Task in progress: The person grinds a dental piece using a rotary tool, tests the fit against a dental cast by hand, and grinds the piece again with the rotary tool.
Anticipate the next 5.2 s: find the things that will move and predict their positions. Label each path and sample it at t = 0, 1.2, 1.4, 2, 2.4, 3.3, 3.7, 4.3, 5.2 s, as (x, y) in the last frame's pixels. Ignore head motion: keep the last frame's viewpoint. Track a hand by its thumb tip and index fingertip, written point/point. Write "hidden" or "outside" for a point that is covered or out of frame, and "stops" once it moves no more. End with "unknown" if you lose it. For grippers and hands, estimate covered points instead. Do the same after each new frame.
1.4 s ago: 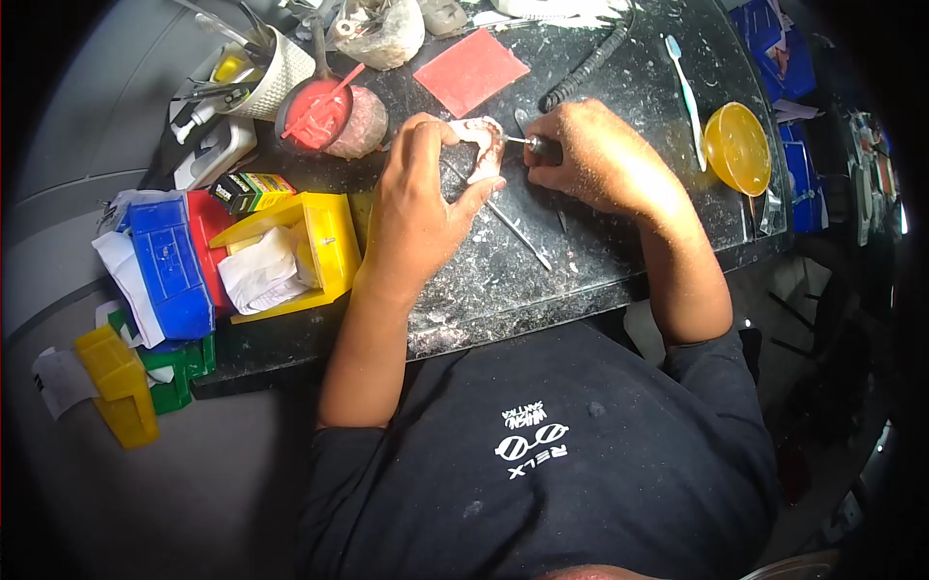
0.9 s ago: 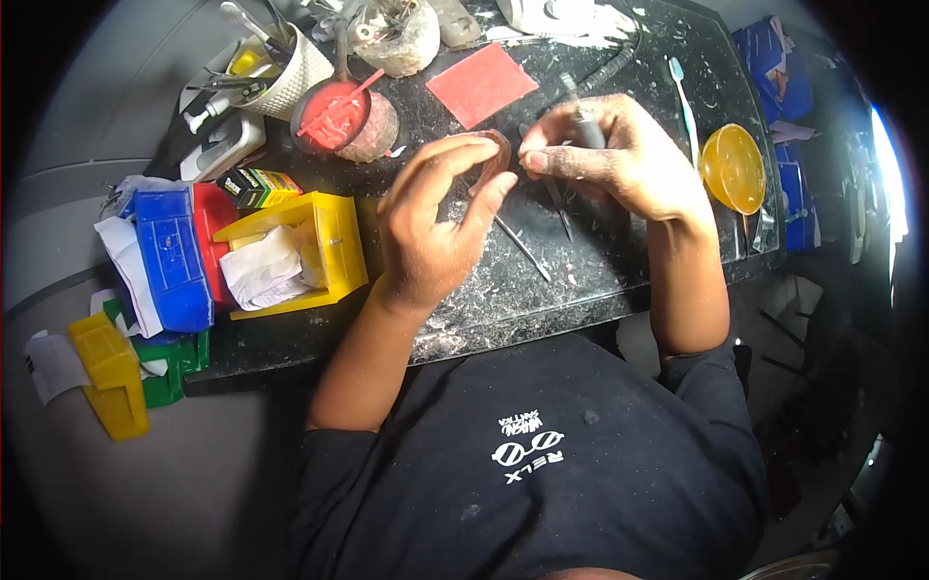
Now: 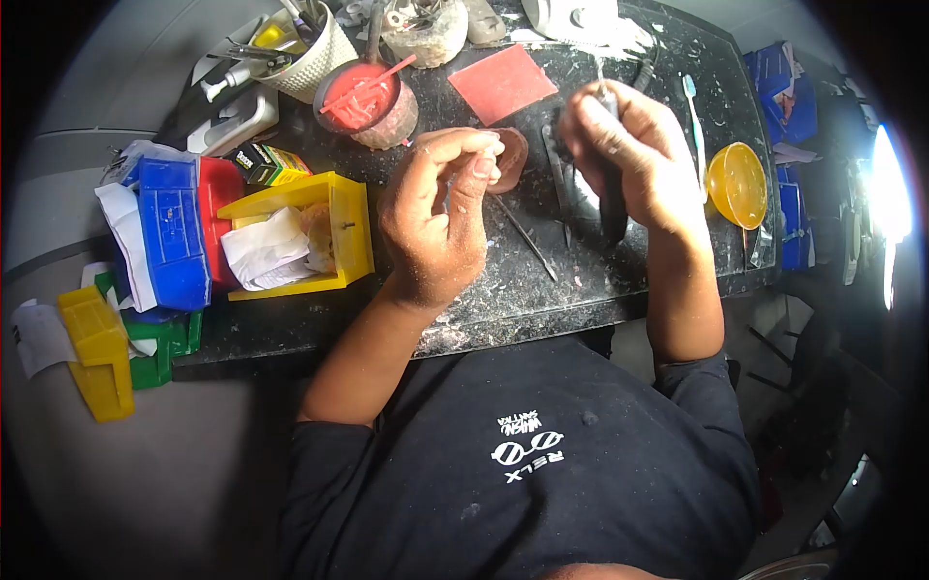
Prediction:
rotary tool handpiece: (610, 162) (553, 198) (552, 194) (545, 195) (542, 192) (542, 187) (540, 188) (577, 159) (545, 171)
small white dental piece: (493, 148) (511, 185) (512, 182) (511, 180) (509, 175) (508, 173) (507, 172) (490, 159) (502, 156)
left hand: (480, 157)/(477, 137) (502, 196)/(490, 166) (501, 198)/(495, 165) (507, 199)/(497, 162) (500, 195)/(494, 161) (506, 204)/(495, 159) (501, 199)/(494, 162) (487, 169)/(485, 149) (491, 169)/(490, 144)
right hand: (579, 102)/(574, 133) (486, 231)/(547, 227) (483, 224)/(532, 221) (480, 216)/(527, 217) (481, 213)/(526, 217) (487, 211)/(532, 208) (482, 212)/(518, 208) (521, 170)/(542, 171) (490, 196)/(526, 186)

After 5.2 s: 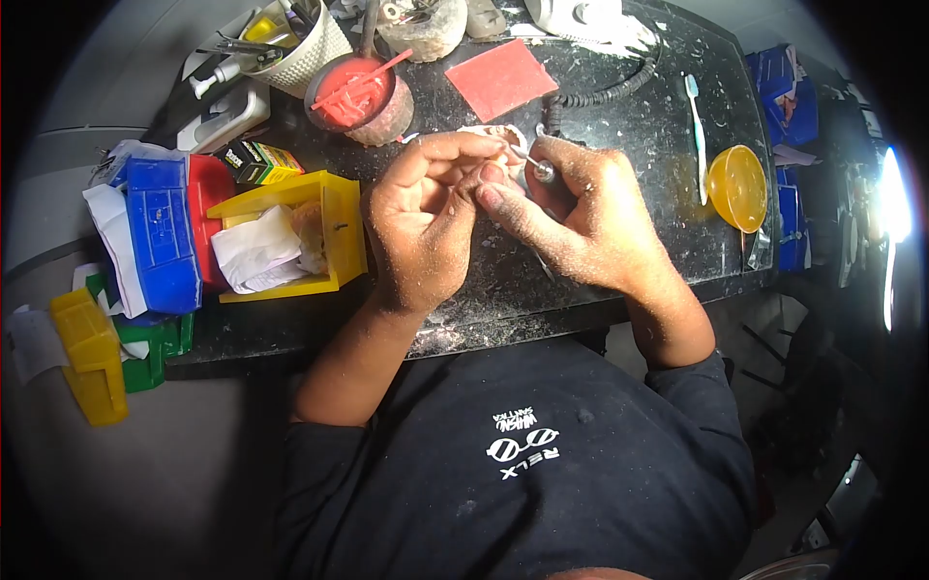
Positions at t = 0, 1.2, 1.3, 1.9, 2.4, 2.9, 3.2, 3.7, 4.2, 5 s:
left hand: (490, 170)/(490, 144) (489, 174)/(487, 153) (489, 173)/(488, 154) (489, 174)/(489, 152) (487, 174)/(488, 153) (486, 176)/(481, 152) (487, 180)/(482, 155) (489, 183)/(481, 157) (488, 188)/(478, 160) (495, 186)/(488, 157)
right hand: (489, 199)/(526, 187) (486, 199)/(533, 199) (489, 199)/(530, 195) (489, 196)/(520, 183) (489, 200)/(518, 183) (487, 198)/(519, 185) (490, 198)/(531, 199) (500, 195)/(515, 165) (491, 203)/(540, 207) (503, 190)/(523, 173)

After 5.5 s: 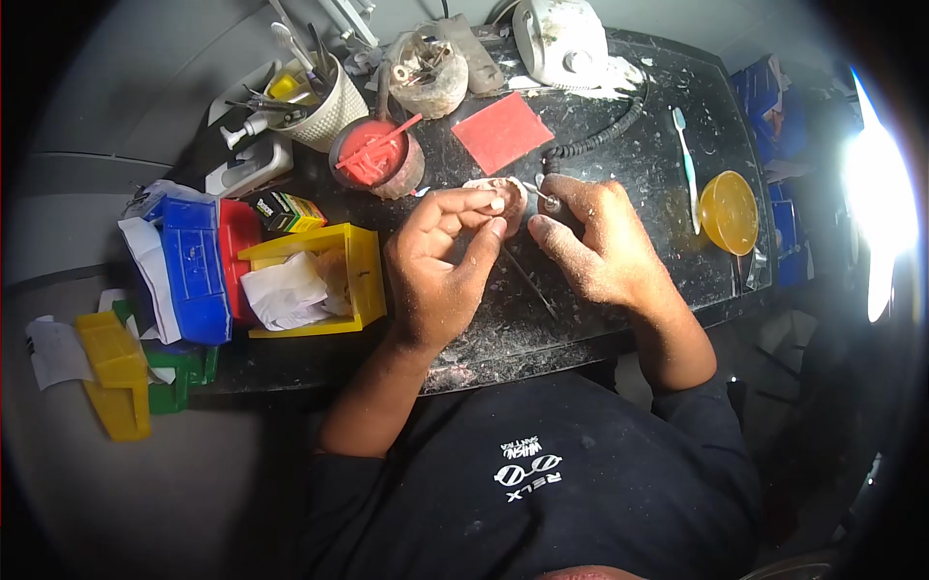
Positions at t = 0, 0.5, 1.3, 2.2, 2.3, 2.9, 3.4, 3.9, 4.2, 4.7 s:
rotary tool handpiece: (553, 206) (558, 192) (537, 207) (546, 196) (560, 183) (565, 184) (580, 203) (580, 202) (587, 203) (579, 208)
pink dental cast: (507, 197) (507, 197) (497, 206) (487, 211) (495, 206) (517, 213) (528, 224) (537, 232) (538, 232) (524, 231)
small white dental piece: (498, 204) (482, 200) (479, 187) hidden hidden hidden hidden hidden hidden hidden
left hand: (496, 225)/(492, 204) (488, 212)/(479, 195) (468, 195)/(471, 185) (492, 205)/(470, 194) (516, 227)/(468, 184) (519, 241)/(486, 178) (541, 261)/(502, 180) (548, 263)/(510, 182) (535, 261)/(505, 178) (538, 267)/(503, 178)
right hand: (534, 225)/(552, 222) (545, 215)/(559, 211) (512, 223)/(513, 186) (521, 211)/(521, 186) (534, 197)/(541, 176) (538, 201)/(546, 181) (530, 207)/(533, 187) (533, 204)/(535, 193) (537, 207)/(534, 194) (529, 209)/(526, 191)

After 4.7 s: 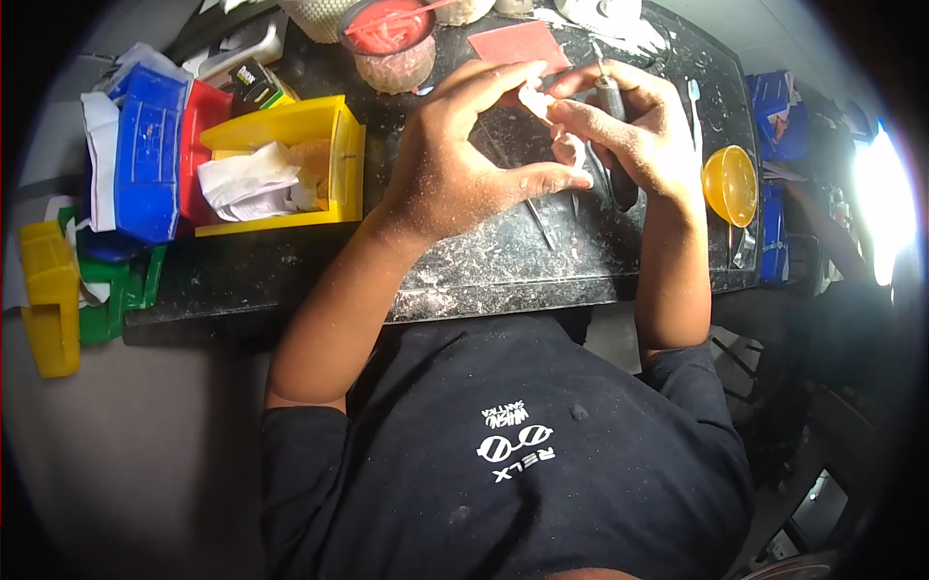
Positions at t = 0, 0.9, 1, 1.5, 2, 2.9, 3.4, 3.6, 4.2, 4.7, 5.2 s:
rotary tool handpiece: (614, 123) (638, 143) (635, 152) (651, 182) (640, 189) stops
pink dental cast: (560, 126) (584, 148) (579, 145) (586, 155) stops
left hand: (561, 176)/(542, 71) (576, 208)/(570, 78) (570, 205)/(572, 75) (574, 209)/(552, 68) (591, 196)/(549, 65) (587, 193)/(545, 70) (592, 223)/(565, 72) (612, 207)/(557, 65) (603, 199)/(553, 66) (592, 199)/(550, 68) (593, 206)/(556, 69)
right hand: (561, 112)/(557, 96) (595, 115)/(586, 108) (587, 112)/(581, 105) (597, 114)/(588, 115) (593, 111)/(593, 113) (591, 118)/(605, 131) (597, 125)/(615, 138) (594, 118)/(609, 131) (601, 117)/(613, 134) (592, 117)/(590, 110) (594, 119)/(588, 109)

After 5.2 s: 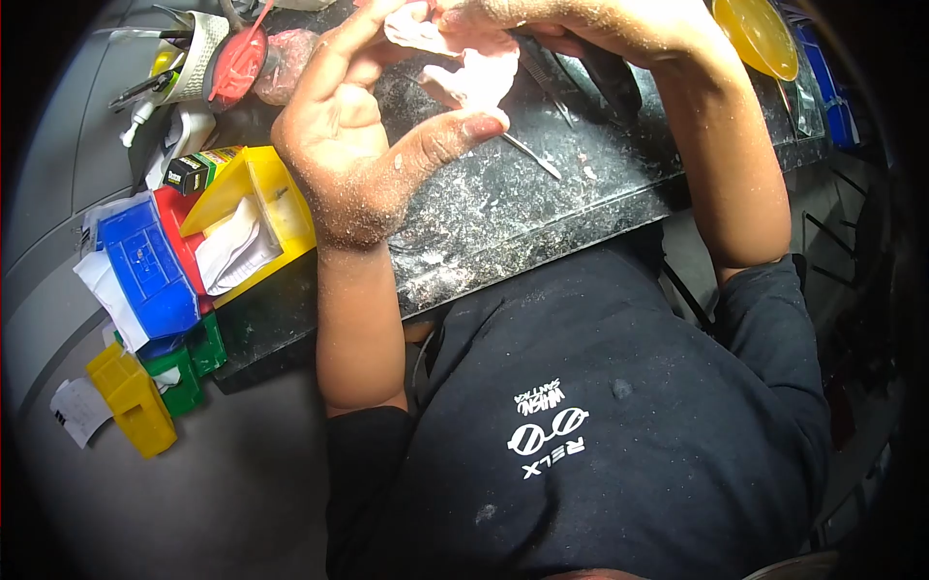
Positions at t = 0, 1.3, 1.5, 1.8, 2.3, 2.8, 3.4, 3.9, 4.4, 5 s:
rotary tool handpiece: (610, 70) (595, 62) (611, 69) (624, 72) (604, 66) (567, 25) (509, 5) (429, 19) (443, 49) (443, 47)
small white dental piece: hidden hidden hidden (450, 27) (445, 19) (434, 7) (390, 42) (357, 48) (371, 54) (378, 55)
left hand: (510, 127)/outside (494, 135)/outside (503, 132)/outside (503, 117)/outside (506, 116)/outside (452, 63)/(410, 14) (392, 54)/(372, 34) (358, 56)/(348, 45) (357, 67)/(358, 42) (367, 74)/(366, 40)
right hand: (470, 11)/(473, 2) (454, 15)/(478, 11) (470, 9)/(480, 10) (470, 5)/(483, 13) (468, 22)/(465, 15) outside (398, 15)/(430, 17) (377, 61)/(427, 50) (360, 96)/(455, 50) (360, 90)/(453, 57)

